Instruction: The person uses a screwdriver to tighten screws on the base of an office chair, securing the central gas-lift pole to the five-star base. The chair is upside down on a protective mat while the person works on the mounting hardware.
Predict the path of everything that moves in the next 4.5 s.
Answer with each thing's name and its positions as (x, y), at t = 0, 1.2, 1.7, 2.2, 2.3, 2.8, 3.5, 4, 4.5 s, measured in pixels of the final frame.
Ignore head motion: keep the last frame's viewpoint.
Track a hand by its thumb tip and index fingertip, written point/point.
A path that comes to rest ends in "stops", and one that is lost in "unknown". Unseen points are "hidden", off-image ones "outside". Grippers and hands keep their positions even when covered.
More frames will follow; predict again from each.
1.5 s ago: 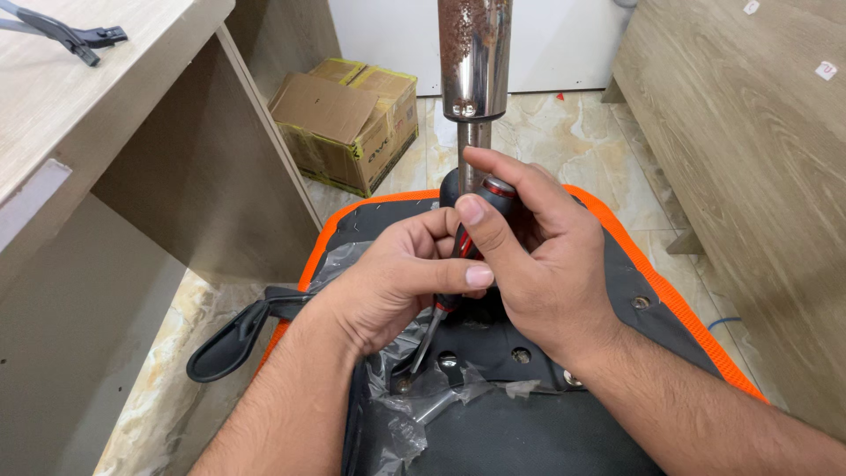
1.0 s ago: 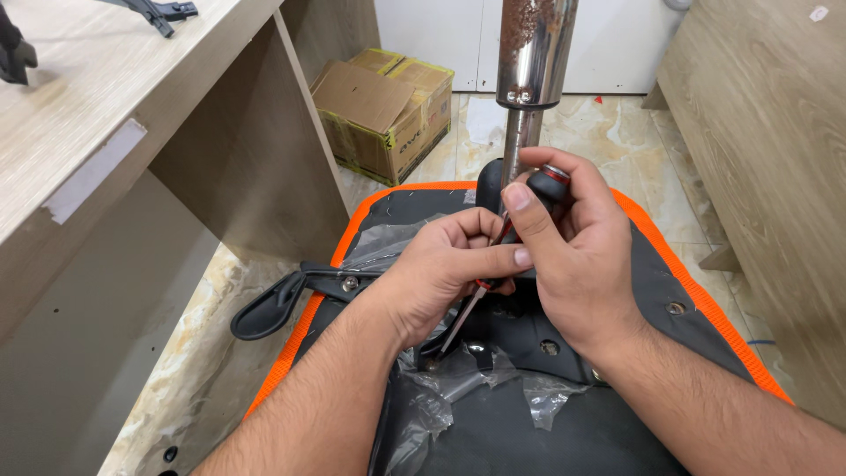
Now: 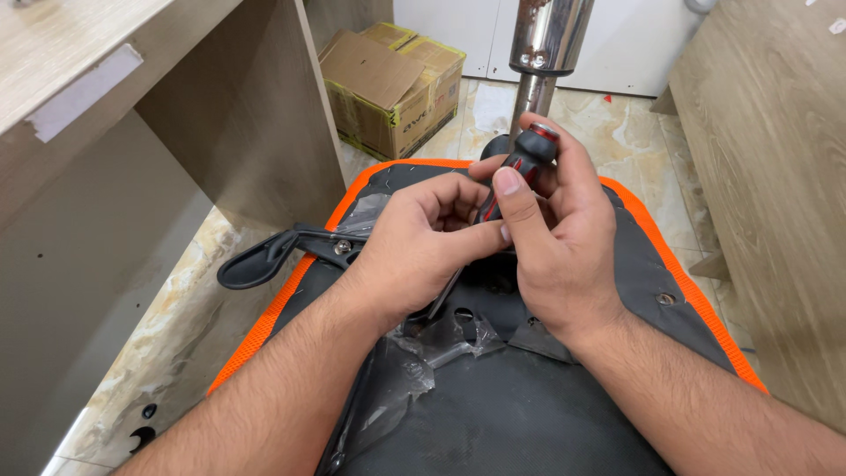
red and black screwdriver: (486, 218) (490, 216) (495, 225) (503, 225) (505, 234) (501, 254) (474, 240) (463, 221) (445, 225)
left hand: (508, 229)/(506, 213) (497, 235)/(495, 211) (483, 206)/(480, 214) (433, 167)/(453, 221) (435, 175)/(455, 230) (446, 187)/(460, 239) (456, 168)/(483, 231) (459, 153)/(488, 208) (416, 131)/(483, 186)
right hand: (506, 179)/(521, 123) (492, 188)/(513, 135) (505, 180)/(522, 129) (530, 184)/(540, 141) (535, 182)/(544, 149) (527, 211)/(541, 168) (474, 204)/(527, 135) (486, 191)/(500, 120) (450, 199)/(447, 169)

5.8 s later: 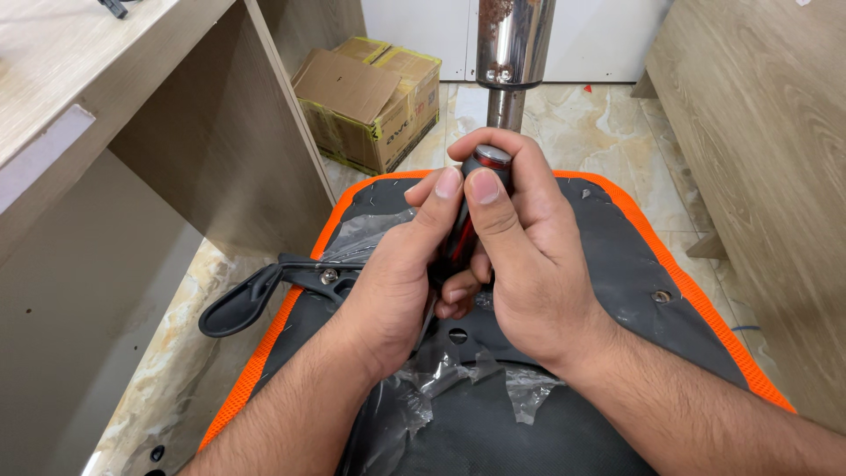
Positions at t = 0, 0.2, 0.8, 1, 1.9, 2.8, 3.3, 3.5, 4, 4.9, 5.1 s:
left hand: (439, 170)/(473, 267) (446, 178)/(474, 269) (441, 195)/(481, 248) (449, 199)/(495, 226) (458, 213)/(480, 234) (483, 231)/(480, 220) (475, 231)/(479, 224) (452, 218)/(483, 231) (465, 231)/(484, 232) (467, 236)/(488, 242) (474, 239)/(472, 226)
right hand: (486, 175)/(457, 157) (488, 172)/(452, 152) (502, 149)/(455, 151) (502, 156)/(449, 155) (482, 169)/(429, 189) (490, 188)/(444, 190) (483, 190)/(439, 192) (479, 192)/(436, 196) (468, 205)/(434, 200) (489, 177)/(452, 187) (482, 177)/(475, 173)

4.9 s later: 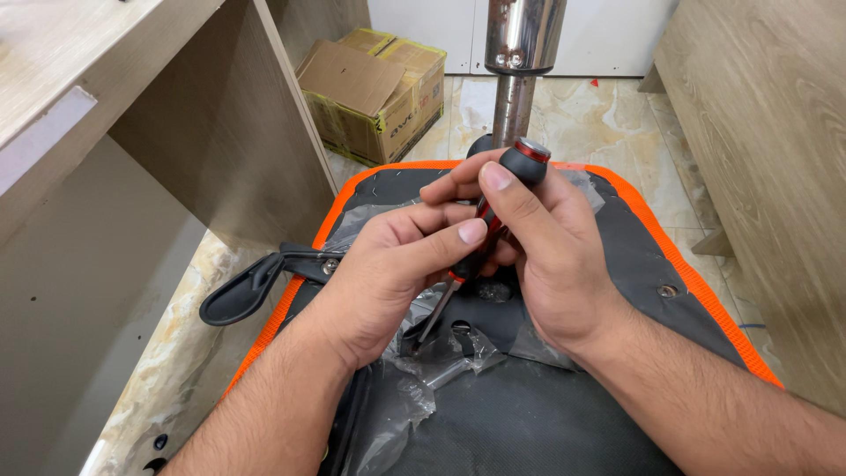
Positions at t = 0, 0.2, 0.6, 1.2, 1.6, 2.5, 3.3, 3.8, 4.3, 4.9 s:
red and black screwdriver: (478, 243) (472, 235) (468, 240) (462, 242) (462, 242) (667, 195) (621, 172) (593, 149) (572, 143) (572, 136)
left hand: (474, 231)/(495, 237) (482, 233)/(480, 221) (465, 203)/(486, 224) (442, 193)/(480, 226) (463, 202)/(487, 223) (497, 205)/(467, 181) (524, 212)/(508, 199) (521, 230)/(506, 201) stops
right hand: (498, 170)/(460, 181) (491, 170)/(484, 167) (500, 163)/(459, 177) (471, 186)/(466, 181) (493, 166)/(446, 188) (841, 151)/(718, 167) (648, 140)/(652, 124) (595, 131)/(607, 100) (617, 66)/(578, 103) (618, 54)/(588, 85)

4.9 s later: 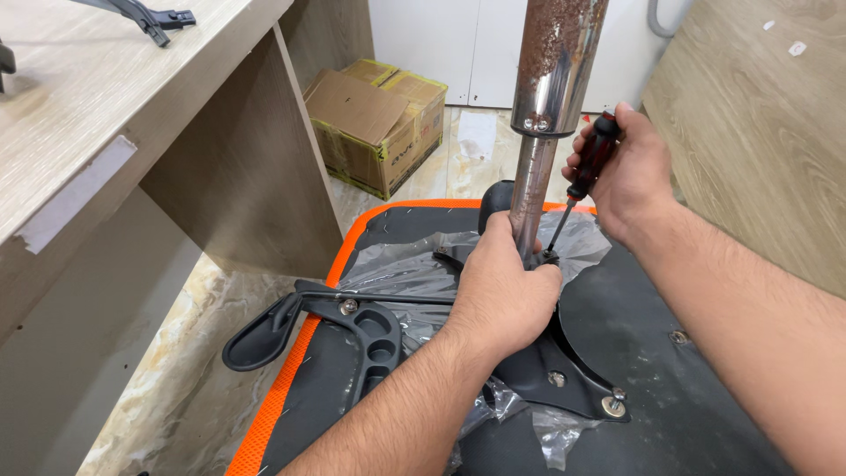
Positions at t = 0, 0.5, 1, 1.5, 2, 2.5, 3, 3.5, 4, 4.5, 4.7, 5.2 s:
left hand: (548, 274)/(527, 239) (549, 276)/(531, 240) (549, 279)/(527, 231) (562, 275)/(529, 246) (566, 287)/(531, 251) (564, 285)/(530, 244) (575, 246)/(549, 254) stops
right hand: (627, 107)/(598, 133) (639, 100)/(600, 142) (631, 96)/(592, 132) (615, 96)/(584, 133) (616, 89)/(584, 137) (645, 91)/(614, 122) (608, 101)/(573, 131) (632, 100)/(599, 122) (642, 105)/(596, 129) (652, 105)/(600, 135) (634, 103)/(597, 126) (640, 102)/(589, 134)

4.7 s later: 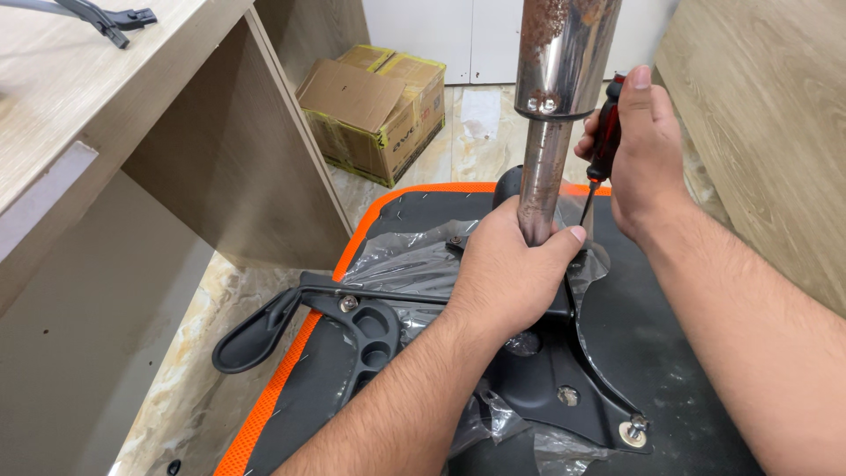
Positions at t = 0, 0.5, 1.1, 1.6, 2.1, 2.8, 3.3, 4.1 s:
red and black screwdriver: (601, 161) (598, 163) (596, 166) (610, 171) (615, 171) (601, 171) (607, 174) (589, 173)
right hand: (648, 71)/(608, 100) (655, 69)/(599, 110) (650, 75)/(597, 110) (675, 75)/(614, 119) (690, 76)/(617, 123) (656, 88)/(598, 128) (660, 91)/(610, 130) (598, 95)/(591, 115)

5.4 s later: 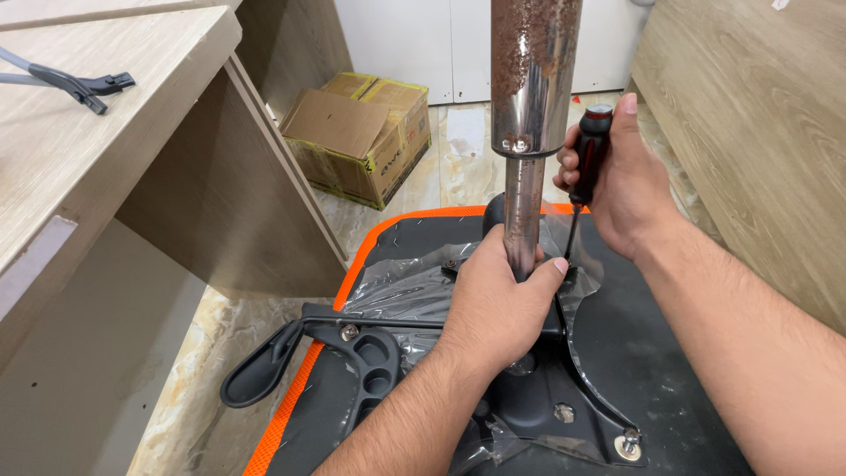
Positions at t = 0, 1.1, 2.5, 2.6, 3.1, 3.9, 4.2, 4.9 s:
red and black screwdriver: (583, 188) (581, 189) (576, 163) (573, 163) (570, 175) (578, 187) (588, 186) (597, 191)
left hand: (560, 266)/(536, 263) (560, 267)/(536, 265) (614, 150)/(586, 156) (618, 148)/(585, 155) (587, 176)/(571, 174) (602, 197)/(570, 189) (602, 200)/(585, 188) (608, 205)/(586, 189)
right hand: (635, 93)/(578, 142) (641, 101)/(588, 148) (584, 177)/(566, 181) (581, 192)/(567, 188) (560, 241)/(561, 219) (570, 236)/(576, 227) (573, 233)/(573, 224) (582, 223)/(581, 229)

